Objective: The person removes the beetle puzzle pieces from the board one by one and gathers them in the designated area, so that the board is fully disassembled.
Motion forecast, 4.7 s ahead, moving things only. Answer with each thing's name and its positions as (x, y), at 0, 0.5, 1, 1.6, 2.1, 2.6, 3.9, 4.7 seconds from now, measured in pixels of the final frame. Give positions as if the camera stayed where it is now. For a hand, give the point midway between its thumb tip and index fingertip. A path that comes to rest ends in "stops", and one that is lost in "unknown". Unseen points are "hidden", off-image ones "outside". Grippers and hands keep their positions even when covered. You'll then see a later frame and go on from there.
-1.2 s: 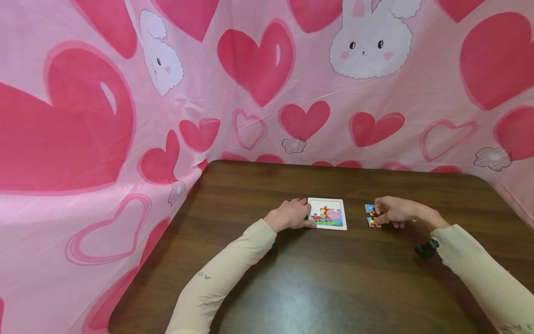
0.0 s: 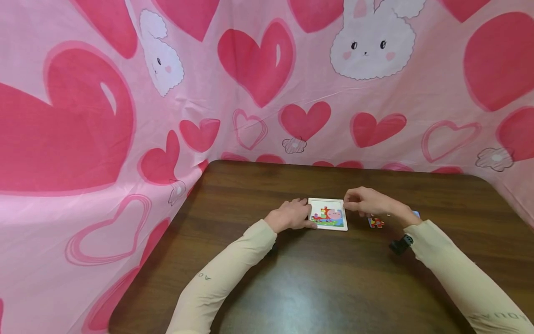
red and yellow puzzle piece: (325, 212) (325, 212) (325, 212) (326, 212) (326, 210) (325, 209) (364, 211) (391, 221)
right hand: (346, 209) (334, 213) (331, 214) (330, 215) (330, 213) (328, 211) (368, 211) (395, 219)

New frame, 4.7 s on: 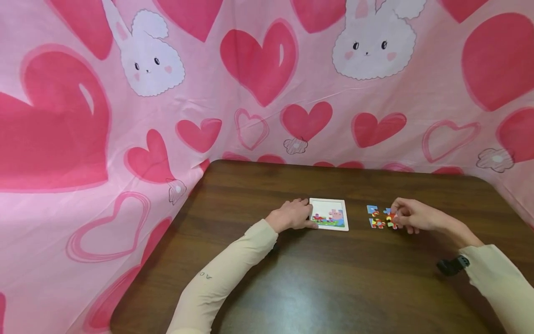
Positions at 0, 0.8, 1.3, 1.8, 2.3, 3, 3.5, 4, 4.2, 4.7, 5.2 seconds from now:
pale pink puzzle piece: (336, 213) (336, 213) (336, 213) (336, 213) (336, 213) (336, 213) (336, 213) (336, 214) (336, 214) (344, 210) (362, 210)
right hand: (396, 219) (400, 226) (380, 219) (363, 214) (350, 214) (342, 217) (342, 216) (340, 218) (339, 219) (347, 216) (367, 216)

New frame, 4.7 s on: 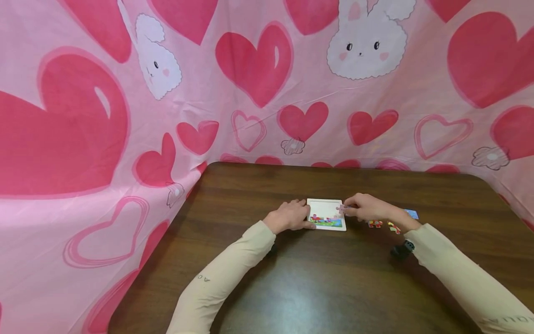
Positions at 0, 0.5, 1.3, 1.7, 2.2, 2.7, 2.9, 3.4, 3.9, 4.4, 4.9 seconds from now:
pale pink puzzle piece: (341, 210) (359, 210) (392, 213) (404, 219) (410, 225) (414, 227) stops
right hand: (345, 216) (364, 216) (394, 214) (406, 219) (415, 226) (419, 226) (416, 225) (396, 219) (373, 215) (356, 214) (337, 217)

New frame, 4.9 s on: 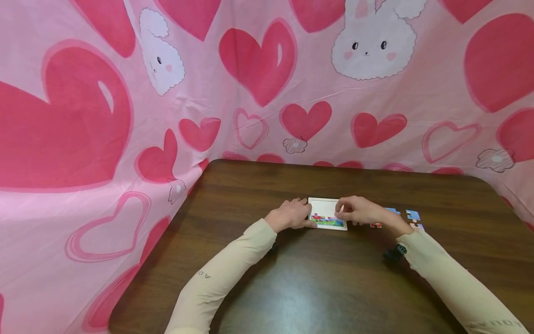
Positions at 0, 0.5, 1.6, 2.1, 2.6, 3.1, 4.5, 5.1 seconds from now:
red and green corner puzzle piece: (316, 219) (316, 219) (317, 218) (318, 218) (332, 216) (347, 219) (381, 237) (381, 239)
right hand: (339, 218) (325, 218) (322, 220) (323, 219) (335, 216) (352, 218) (383, 233) (379, 233)

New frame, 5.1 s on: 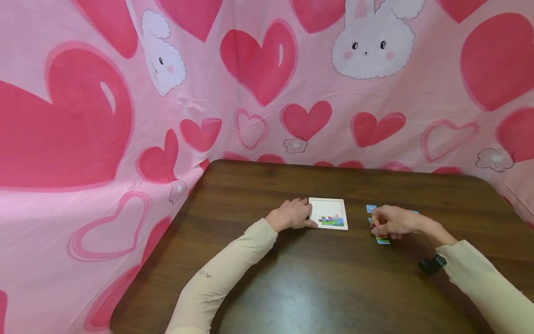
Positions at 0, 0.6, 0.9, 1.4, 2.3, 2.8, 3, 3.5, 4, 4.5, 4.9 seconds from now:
green and purple puzzle piece: (327, 221) (327, 221) (327, 221) (327, 221) (327, 220) (327, 220) (326, 220) (337, 216) (355, 219) (373, 228) (386, 233)
right hand: (379, 232) (352, 221) (343, 220) (333, 222) (332, 222) (332, 221) (332, 221) (343, 218) (361, 221) (380, 228) (391, 231)

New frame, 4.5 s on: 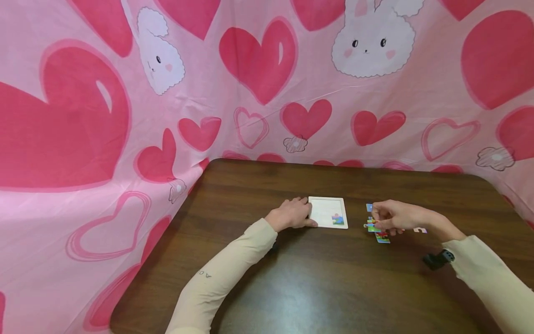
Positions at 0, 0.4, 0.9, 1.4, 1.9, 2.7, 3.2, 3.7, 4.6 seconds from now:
green and purple puzzle piece: (373, 227) (385, 232) (397, 236) (403, 239) stops
right hand: (380, 227) (391, 230) (401, 234) (408, 239) (409, 240) (372, 223) (354, 218) (344, 219) (343, 222)

